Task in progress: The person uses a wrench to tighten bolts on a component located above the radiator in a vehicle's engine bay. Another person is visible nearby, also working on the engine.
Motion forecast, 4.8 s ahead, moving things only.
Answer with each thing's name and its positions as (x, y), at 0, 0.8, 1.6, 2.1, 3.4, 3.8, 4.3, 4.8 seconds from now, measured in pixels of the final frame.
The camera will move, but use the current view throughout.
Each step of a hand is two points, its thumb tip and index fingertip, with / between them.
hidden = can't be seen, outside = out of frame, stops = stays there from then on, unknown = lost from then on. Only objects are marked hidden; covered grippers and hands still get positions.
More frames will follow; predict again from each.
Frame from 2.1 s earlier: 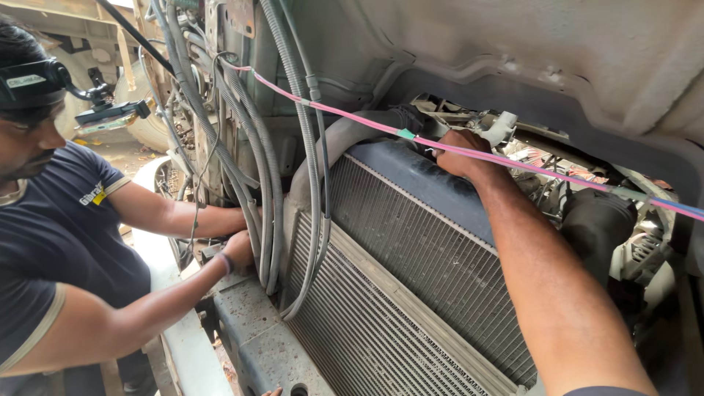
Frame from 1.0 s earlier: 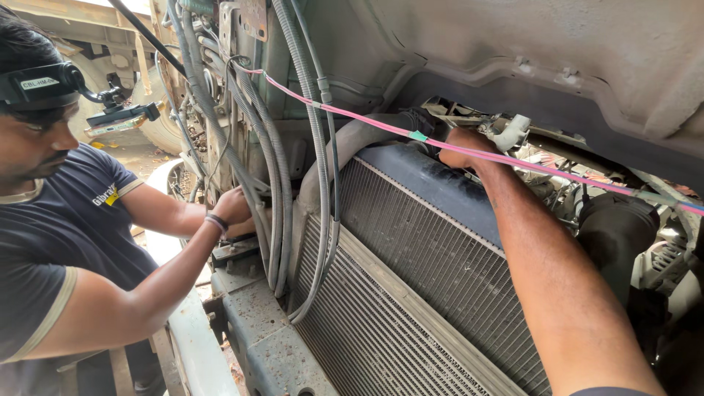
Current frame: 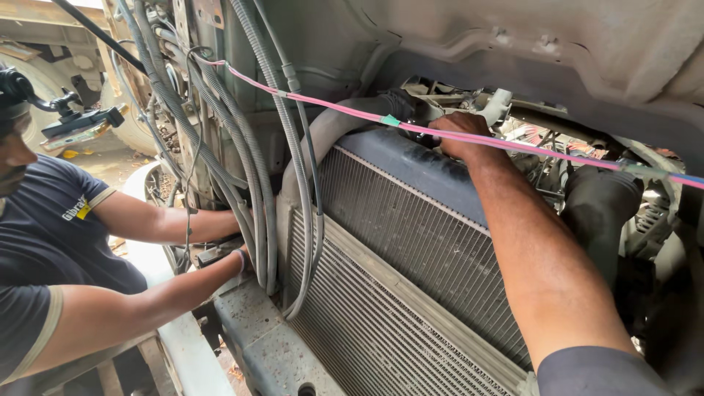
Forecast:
silver offset ring wrench: (425, 135) hidden hidden hidden (460, 145) (461, 141) (461, 143) hidden
left hand: (284, 249)/(289, 243) (243, 248)/(233, 253) (299, 379)/(288, 371) (375, 242)/(365, 215) (417, 128)/(409, 116) (414, 126)/(411, 119) (407, 121)/(407, 121) (407, 124)/(410, 123)
right hand: (449, 139)/(431, 135) (442, 140)/(440, 142) (442, 142)/(442, 133) (436, 138)/(439, 133) (485, 154)/(488, 154) (493, 150)/(502, 154) (485, 151)/(489, 152) (472, 163)/(475, 159)

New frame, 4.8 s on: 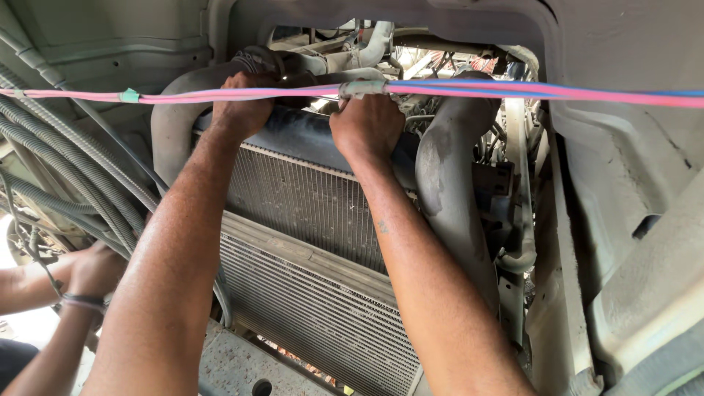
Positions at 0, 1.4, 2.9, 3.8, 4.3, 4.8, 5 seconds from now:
steel spanner: hidden hidden (292, 60) (302, 57) (310, 46) (270, 95) (247, 117)
left hand: (269, 89)/(275, 86) (277, 97)/(278, 95) (322, 83)/(320, 82) (326, 77)/(324, 78) (298, 74)/(299, 63) (269, 107)/(280, 78) (259, 118)/(273, 98)

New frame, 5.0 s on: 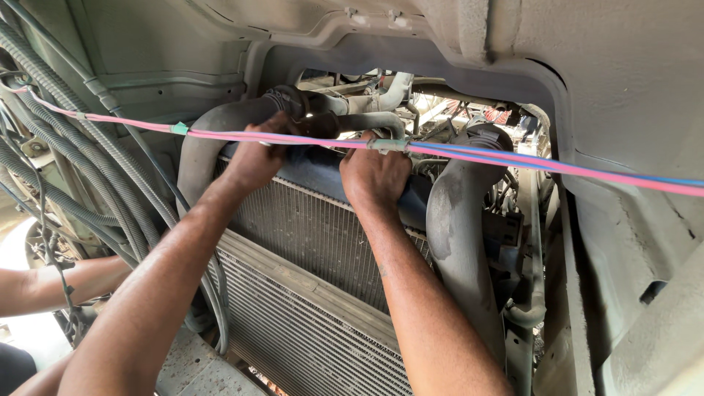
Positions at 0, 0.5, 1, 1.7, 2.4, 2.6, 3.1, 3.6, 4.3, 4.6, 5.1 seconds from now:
silver offset ring wrench: hidden (331, 150) (331, 140) hidden hidden hidden hidden hidden (343, 133) (335, 138) (320, 145)
steel spanner: (269, 143) hidden hidden (324, 78) (319, 77) (321, 79) (329, 85) (275, 131) (281, 143) (309, 135) hidden
left hand: (281, 145)/(296, 128) (301, 148)/(321, 136) (311, 139)/(311, 133) (343, 102)/(340, 100) (337, 108)/(333, 102) (344, 109)/(343, 102) (329, 109)/(320, 104) (293, 132)/(296, 127) (298, 142)/(305, 127) (306, 141)/(319, 132) (327, 148)/(332, 127)
right hand: (357, 146)/(362, 147) (357, 148)/(361, 147) (314, 138)/(327, 134) (353, 140)/(357, 139) (348, 139)/(355, 139) (348, 137)/(355, 134) (350, 138)/(359, 143) (346, 139)/(355, 143) (346, 137)/(357, 143) (358, 115)/(365, 131) (316, 148)/(329, 144)

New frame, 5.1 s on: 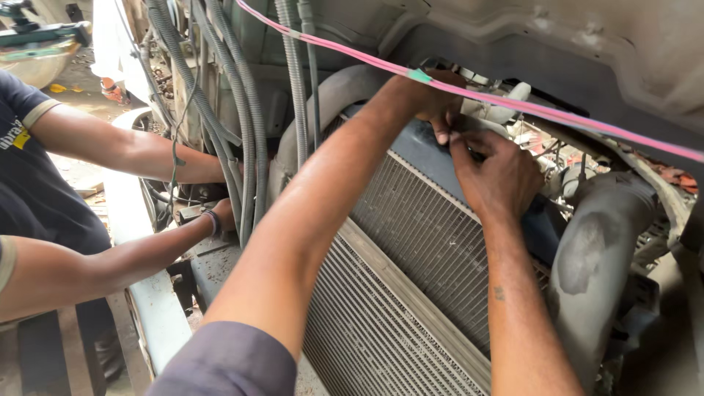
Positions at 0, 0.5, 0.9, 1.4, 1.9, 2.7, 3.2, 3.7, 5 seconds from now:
silver offset ring wrench: (456, 137) (464, 140) (456, 127) (446, 124) (442, 122) (480, 146) (480, 147) hidden hidden
left hand: (438, 143)/(449, 124) (424, 107)/(431, 105) (426, 113)/(433, 100) (417, 111)/(431, 108) (419, 107)/(425, 98) (423, 104)/(429, 95) (419, 104)/(422, 104) (422, 104)/(426, 95) (421, 103)/(431, 99)
right hand: (455, 138)/(464, 140) (485, 146)/(482, 135) (467, 137)/(474, 129) (461, 134)/(456, 128) (458, 126)/(453, 122) (443, 124)/(443, 128) (441, 131)/(454, 137) (452, 111)/(459, 118) (469, 117)/(454, 114)

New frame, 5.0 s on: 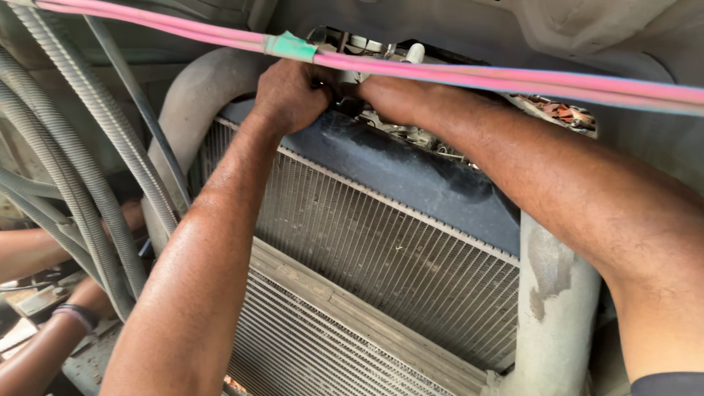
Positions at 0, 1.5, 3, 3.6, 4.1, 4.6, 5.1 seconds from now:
silver offset ring wrench: hidden (385, 124) (394, 117) (385, 124) (370, 116) (368, 120) (357, 106)
steel spanner: (318, 44) hidden (318, 48) (320, 84) stops
right hand: (380, 99)/(363, 98) (351, 112)/(354, 110) (369, 109)/(367, 108) (355, 114)/(361, 117) (344, 110)/(354, 113) (350, 113)/(363, 121) (390, 111)/(379, 107)

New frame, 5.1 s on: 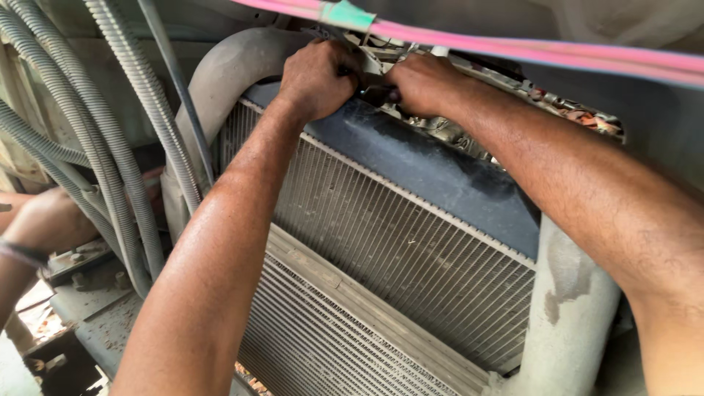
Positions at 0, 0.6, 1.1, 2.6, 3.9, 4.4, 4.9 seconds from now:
silver offset ring wrench: (381, 93) (421, 106) (422, 115) hidden (429, 113) (398, 94) (421, 115)
right hand: (414, 100)/(403, 95) (393, 101)/(388, 96) (396, 107)/(397, 106) (408, 103)/(396, 99) (405, 104)/(402, 101) (410, 101)/(409, 95) (383, 107)/(387, 115)

